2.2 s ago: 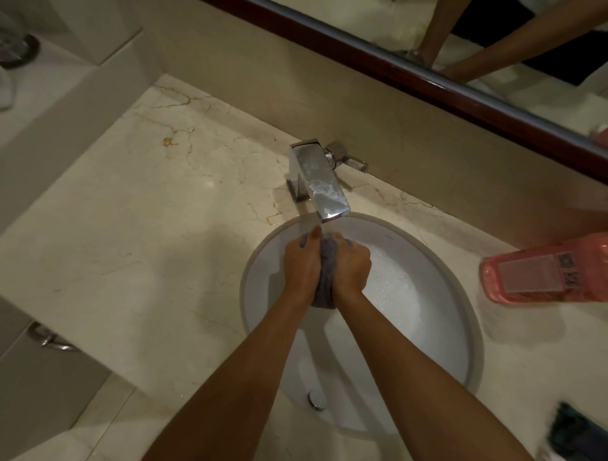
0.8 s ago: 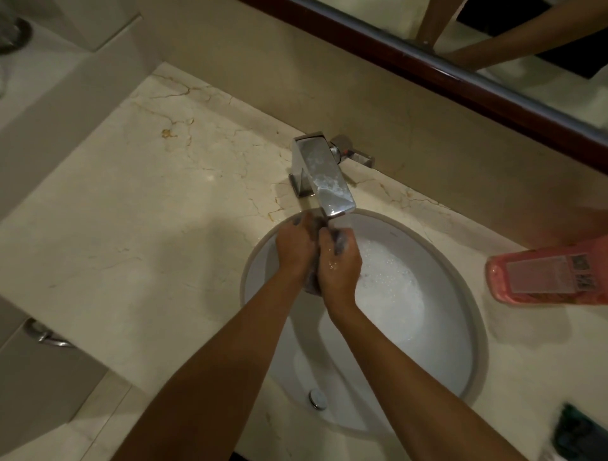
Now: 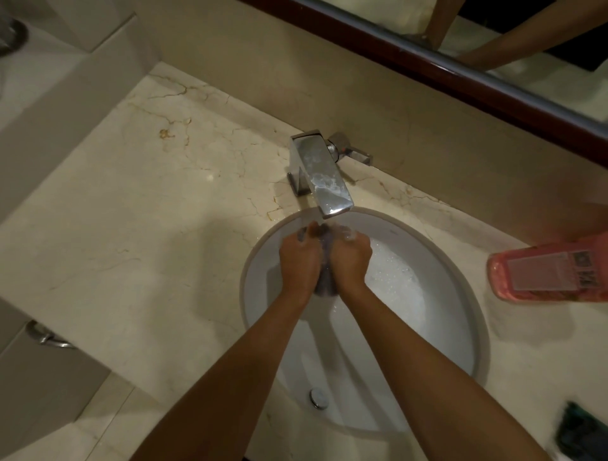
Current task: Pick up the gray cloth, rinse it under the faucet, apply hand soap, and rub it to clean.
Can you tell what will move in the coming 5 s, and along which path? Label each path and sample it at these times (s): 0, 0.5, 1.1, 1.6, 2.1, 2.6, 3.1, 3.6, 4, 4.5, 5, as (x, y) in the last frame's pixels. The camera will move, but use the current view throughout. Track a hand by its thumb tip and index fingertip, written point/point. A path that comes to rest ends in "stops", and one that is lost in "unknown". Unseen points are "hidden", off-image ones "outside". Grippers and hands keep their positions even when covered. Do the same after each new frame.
left hand: (312, 225)/(324, 241) (312, 219)/(324, 239) (312, 229)/(321, 239) (317, 233)/(321, 219) (318, 216)/(333, 234) (316, 227)/(327, 246) (314, 234)/(312, 226) (307, 220)/(328, 236) (316, 229)/(316, 221) (316, 214)/(322, 229) (317, 221)/(326, 226)
right hand: (340, 227)/(331, 238) (326, 229)/(322, 240) (332, 226)/(325, 228) (338, 238)/(322, 236) (337, 241)/(332, 237) (339, 222)/(329, 244) (341, 230)/(328, 234) (326, 244)/(319, 235) (350, 231)/(343, 233) (324, 243)/(331, 230) (332, 225)/(336, 222)

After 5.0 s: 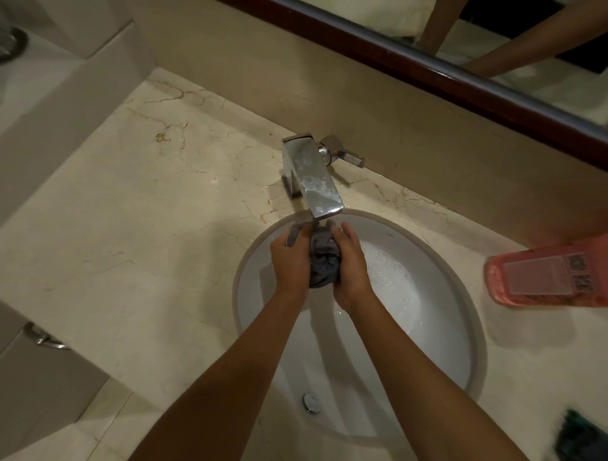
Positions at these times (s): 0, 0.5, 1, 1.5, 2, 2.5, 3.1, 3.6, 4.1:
gray cloth: (323, 256) (317, 256) (325, 261) (326, 261) (315, 256) (313, 260) (318, 271) (310, 267) (315, 257)
left hand: (310, 224)/(319, 229) (307, 225)/(313, 227) (297, 225)/(325, 241) (313, 235)/(324, 251) (294, 230)/(304, 235) (301, 228)/(311, 238) (300, 236)/(310, 260) (286, 237)/(299, 240) (293, 232)/(301, 226)
right hand: (325, 228)/(331, 225) (320, 226)/(325, 224) (326, 234)/(329, 239) (333, 235)/(330, 244) (330, 223)/(315, 235) (304, 233)/(309, 229) (327, 235)/(321, 247) (305, 235)/(323, 224) (323, 225)/(312, 228)

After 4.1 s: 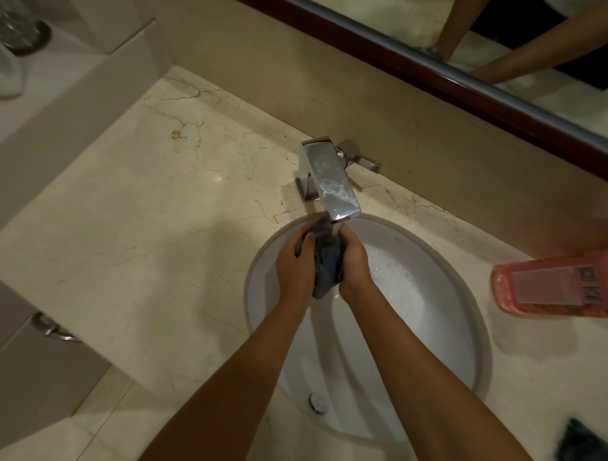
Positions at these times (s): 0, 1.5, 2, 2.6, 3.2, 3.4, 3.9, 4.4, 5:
gray cloth: (326, 259) (330, 270) (329, 273) (330, 256) (332, 257) (330, 260) (328, 250) (336, 262) (341, 257)
left hand: (306, 233)/(313, 228) (322, 235)/(327, 262) (318, 231)/(327, 259) (318, 225)/(322, 233) (316, 224)/(324, 250) (315, 226)/(322, 253) (324, 222)/(317, 224) (324, 222)/(333, 244) (330, 222)/(337, 227)
right hand: (335, 228)/(323, 230) (334, 240)/(328, 250) (341, 238)/(333, 251) (337, 239)/(324, 234) (341, 230)/(334, 239) (344, 231)/(336, 243) (344, 231)/(334, 226) (338, 236)/(339, 232) (356, 229)/(334, 235)

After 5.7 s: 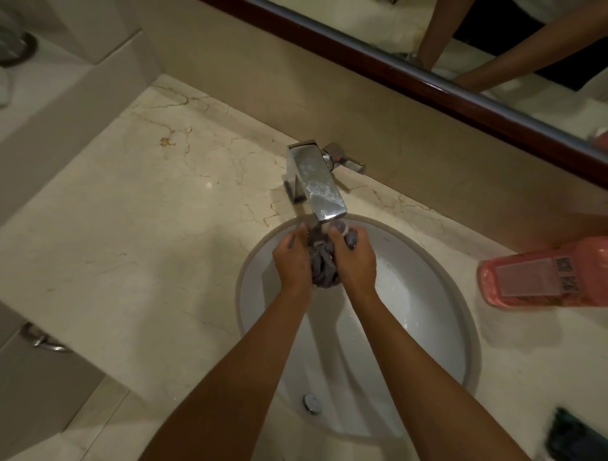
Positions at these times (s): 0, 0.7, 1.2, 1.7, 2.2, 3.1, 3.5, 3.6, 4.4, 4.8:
gray cloth: (325, 258) (320, 263) (317, 258) (313, 254) (324, 252) (362, 275) (409, 305) (420, 317) (431, 314) (402, 335)
left hand: (305, 226)/(315, 232) (306, 224)/(311, 243) (302, 225)/(305, 246) (314, 221)/(309, 225) (311, 221)/(315, 229) (345, 237)/(350, 237) (415, 240)/(435, 264) (427, 239)/(466, 272) (431, 266)/(439, 296) (396, 290)/(408, 320)
right hand: (336, 224)/(338, 231) (335, 233)/(328, 248) (331, 232)/(324, 246) (325, 225)/(320, 218) (335, 220)/(324, 232) (383, 224)/(371, 223) (424, 259)/(405, 264) (421, 262)/(407, 269) (448, 277)/(434, 281) (421, 305)/(413, 316)

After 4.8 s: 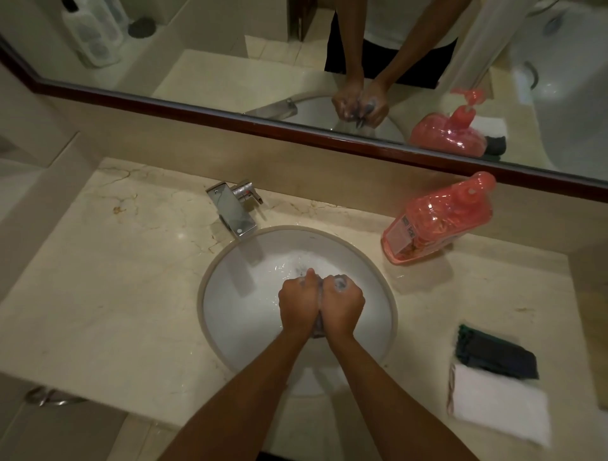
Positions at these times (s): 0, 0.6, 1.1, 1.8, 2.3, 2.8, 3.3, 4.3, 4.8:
gray cloth: (320, 302) (332, 274) (331, 286) (329, 269) (320, 277) (335, 266) (346, 258) (339, 254) (349, 258)
left hand: (309, 271)/(321, 291) (323, 252)/(322, 257) (331, 259)/(332, 240) (321, 252)/(330, 258) (327, 260)/(327, 267) (331, 236)/(352, 251) (343, 242)/(335, 237) (334, 233)/(329, 243) (350, 214)/(366, 243)
right hand: (330, 277)/(324, 287) (355, 253)/(339, 253) (330, 248)/(305, 262) (338, 247)/(342, 266) (325, 262)/(333, 279) (354, 254)/(358, 245) (375, 233)/(344, 240) (349, 227)/(355, 240) (355, 238)/(378, 218)

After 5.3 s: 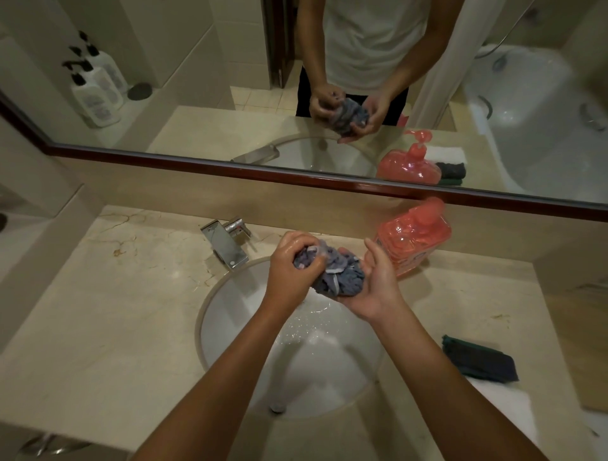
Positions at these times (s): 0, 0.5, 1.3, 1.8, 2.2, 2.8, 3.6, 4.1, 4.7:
gray cloth: (334, 271) (342, 268) (336, 270) (333, 282) (330, 286) (322, 294) (325, 282) (318, 271) (319, 290)
left hand: (324, 254)/(323, 249) (344, 261)/(339, 228) (322, 245)/(324, 262) (333, 245)/(340, 266) (343, 257)/(345, 271) (339, 263)/(337, 280) (324, 251)/(323, 249) (301, 244)/(316, 260) (310, 256)/(325, 270)
right hand: (355, 239)/(329, 251) (333, 248)/(320, 255) (335, 248)/(347, 269) (330, 264)/(343, 280) (327, 270)/(339, 281) (315, 280)/(330, 289) (324, 246)/(303, 266) (323, 250)/(320, 260) (321, 264)/(330, 280)

